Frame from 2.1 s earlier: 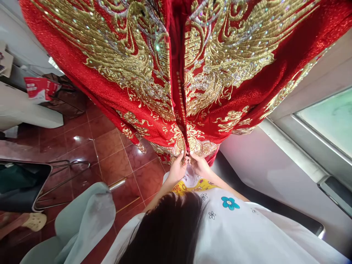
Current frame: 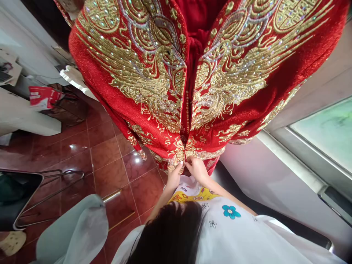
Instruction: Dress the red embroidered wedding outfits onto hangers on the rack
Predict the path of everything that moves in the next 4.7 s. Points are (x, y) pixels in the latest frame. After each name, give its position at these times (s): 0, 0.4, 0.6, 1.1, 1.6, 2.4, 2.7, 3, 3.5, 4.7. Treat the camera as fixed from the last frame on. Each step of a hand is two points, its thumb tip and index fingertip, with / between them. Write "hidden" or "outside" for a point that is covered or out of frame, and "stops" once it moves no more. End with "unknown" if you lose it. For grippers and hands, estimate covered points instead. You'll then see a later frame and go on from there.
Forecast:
red jacket with gold phoenix embroidery: (187, 95) (189, 97) (190, 102) (189, 105) (188, 105) (187, 104) (187, 105) (188, 98) (195, 102) (187, 101)
left hand: (184, 162)/(179, 156) (183, 157)/(178, 153) (182, 157)/(179, 155) (187, 161)/(185, 162) (184, 160)/(181, 159) (185, 157)/(183, 154) (188, 153)/(186, 152) (174, 192)/(184, 185) (71, 33)/(56, 25) (183, 74)/(201, 52)
right hand: (186, 164)/(188, 166) (183, 156)/(185, 159) (183, 157)/(185, 159) (186, 159)/(188, 163) (184, 157)/(187, 160) (186, 119)/(184, 127) (194, 31)/(189, 65) outside outside/(271, 46) (188, 111)/(188, 116)

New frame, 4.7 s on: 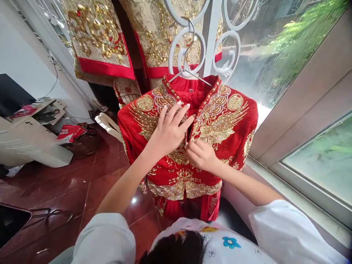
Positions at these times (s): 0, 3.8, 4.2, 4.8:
red jacket with gold phoenix embroidery: (187, 143) (254, 241) stops
red pleated skirt with gold emblems: (190, 207) hidden (189, 144) (189, 154)

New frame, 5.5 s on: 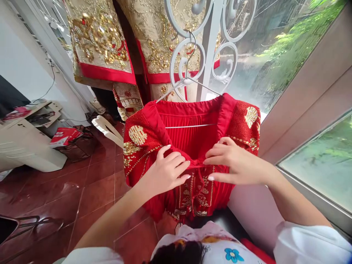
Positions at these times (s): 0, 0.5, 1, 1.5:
red pleated skirt with gold emblems: (191, 169) (192, 165) (190, 161) (190, 162)
left hand: (187, 171)/(189, 165) (188, 169)/(197, 167) unknown
right hand: (208, 172)/(204, 164) (203, 173)/(209, 170) (198, 167)/(198, 168) (192, 159)/(188, 164)

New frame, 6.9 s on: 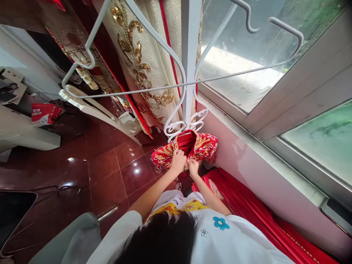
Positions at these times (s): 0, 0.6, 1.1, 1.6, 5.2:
red jacket with floral embroidery: (185, 153) (184, 152) (182, 152) (168, 142) hidden

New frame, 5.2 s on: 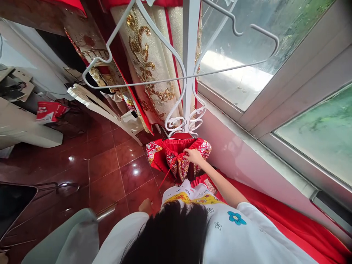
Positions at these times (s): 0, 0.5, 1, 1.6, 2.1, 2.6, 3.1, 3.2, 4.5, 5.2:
right hand: (185, 156)/(184, 152) (179, 157)/(178, 153) (191, 167)/(192, 170) (184, 156)/(187, 156) (190, 151)/(192, 157) (192, 154)/(190, 152) (188, 154)/(187, 155) stops

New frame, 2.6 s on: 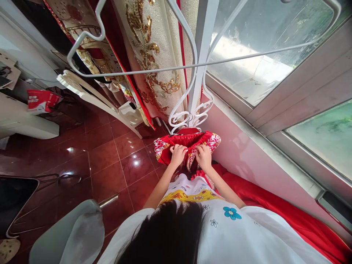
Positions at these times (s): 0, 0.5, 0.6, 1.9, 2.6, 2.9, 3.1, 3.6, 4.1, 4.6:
right hand: (196, 151)/(194, 148) (192, 150)/(190, 151) (193, 150)/(191, 151) (191, 149)/(191, 151) (191, 151)/(192, 152) (190, 151)/(191, 152) (191, 153)/(192, 154) stops

